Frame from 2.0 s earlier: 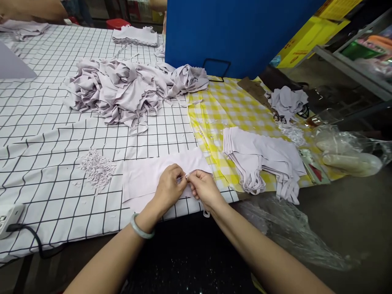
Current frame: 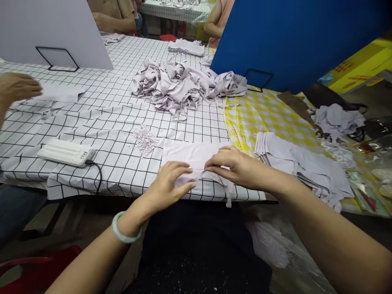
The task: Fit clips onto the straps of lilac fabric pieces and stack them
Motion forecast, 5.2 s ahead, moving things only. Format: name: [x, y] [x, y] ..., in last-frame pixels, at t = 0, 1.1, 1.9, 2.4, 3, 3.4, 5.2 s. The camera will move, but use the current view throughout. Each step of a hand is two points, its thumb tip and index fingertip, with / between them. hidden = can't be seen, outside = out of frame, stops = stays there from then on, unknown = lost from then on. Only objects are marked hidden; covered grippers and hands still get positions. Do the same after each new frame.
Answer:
lilac fabric piece with straps: [197, 159] [201, 159] [200, 159] [199, 155] [198, 154] [198, 153] [360, 179]
left hand: [194, 185]/[194, 176] [195, 182]/[195, 182] [182, 166]/[188, 165] [183, 161]/[184, 164] [185, 160]/[184, 164] [185, 161]/[185, 164] [259, 145]/[249, 140]
right hand: [205, 168]/[204, 172] [191, 184]/[194, 197] [190, 169]/[189, 175] [191, 161]/[192, 164] [190, 159]/[191, 164] [189, 160]/[191, 164] outside

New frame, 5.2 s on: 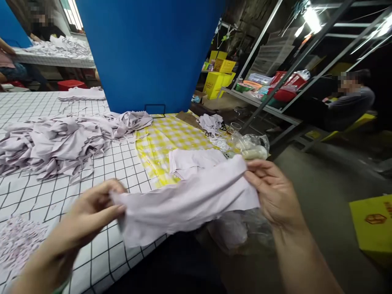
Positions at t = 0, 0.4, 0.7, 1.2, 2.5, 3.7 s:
lilac fabric piece with straps: [187, 204] [218, 147] [211, 149] [194, 185] stops
left hand: [122, 210]/[119, 204] [183, 154]/[179, 150] [179, 153]/[177, 148] [188, 161]/[186, 151] [58, 188]/[64, 183] unknown
right hand: [246, 173]/[250, 166] [233, 151]/[234, 150] [226, 154]/[226, 149] [213, 157]/[212, 150] [94, 135]/[116, 136] [124, 237]/[121, 247]

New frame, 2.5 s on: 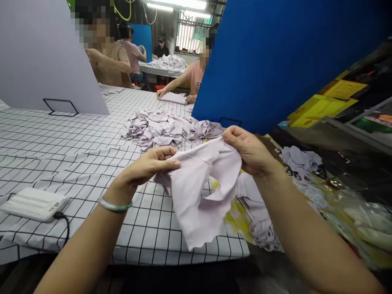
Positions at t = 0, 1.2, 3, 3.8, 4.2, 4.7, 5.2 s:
lilac fabric piece with straps: [202, 184] [182, 184] [185, 210] [203, 201] [222, 209] [205, 228] [239, 232]
crumpled lilac fabric piece: [162, 180] hidden [173, 186] stops
right hand: [219, 135]/[224, 139] [196, 227]/[192, 234] [211, 221]/[207, 206] [215, 181]/[202, 182] [217, 215]/[208, 198] [197, 232]/[190, 220] [229, 203]/[214, 186]

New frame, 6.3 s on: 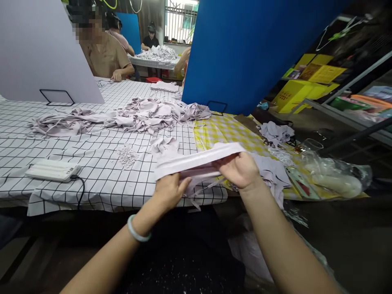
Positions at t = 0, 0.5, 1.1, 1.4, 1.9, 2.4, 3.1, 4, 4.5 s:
lilac fabric piece with straps: [197, 163] [178, 155] [184, 171] [182, 173] [181, 181] [183, 182] [183, 179] [182, 171] [181, 171]
crumpled lilac fabric piece: [165, 148] [165, 148] [165, 148] [165, 148] [165, 148] [169, 147] [168, 132] stops
right hand: [231, 144]/[227, 143] [193, 155]/[192, 151] [206, 168]/[205, 163] [207, 170]/[207, 165] [216, 186]/[214, 192] [206, 166]/[208, 167] [207, 162]/[209, 162] [199, 179]/[198, 180] [198, 179]/[197, 181]

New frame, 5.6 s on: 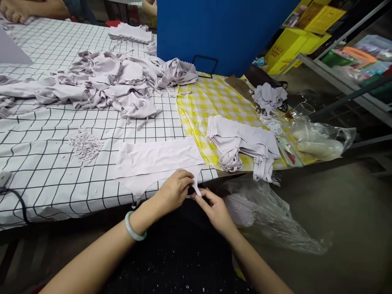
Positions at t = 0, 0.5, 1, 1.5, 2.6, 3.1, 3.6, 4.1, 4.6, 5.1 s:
left hand: [189, 183]/[198, 182] [196, 186]/[200, 184] [192, 185]/[198, 183] [183, 176]/[184, 178] [172, 162]/[175, 165] [172, 161]/[174, 163] [172, 160]/[174, 163] [173, 158]/[176, 160] [176, 160]/[182, 149] [128, 199]/[140, 197]
right hand: [194, 194]/[193, 198] [249, 215]/[230, 209] [220, 137]/[212, 137] [186, 177]/[188, 189] [180, 163]/[179, 166] [181, 160]/[180, 163] [180, 158]/[179, 162] [182, 161]/[179, 169] [199, 198]/[200, 193] [133, 216]/[132, 221]

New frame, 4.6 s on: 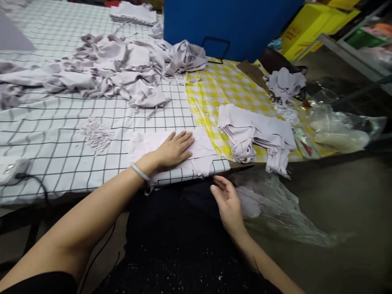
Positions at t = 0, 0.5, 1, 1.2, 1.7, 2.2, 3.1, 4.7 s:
lilac fabric piece with straps: [171, 154] [174, 156] [166, 155] [161, 157] [165, 157] [168, 155] [171, 151] [195, 149]
left hand: [187, 151]/[193, 140] [140, 188]/[153, 186] [153, 191]/[159, 189] [152, 193]/[157, 191] [130, 177]/[136, 175] [143, 189]/[144, 191] [150, 158]/[152, 162] [155, 123]/[149, 125]
right hand: [211, 189]/[212, 184] [146, 204]/[145, 210] [160, 186]/[153, 184] [143, 139]/[144, 142] [128, 179]/[133, 188] [143, 190]/[141, 195] [156, 158]/[154, 163] [280, 126]/[276, 126]

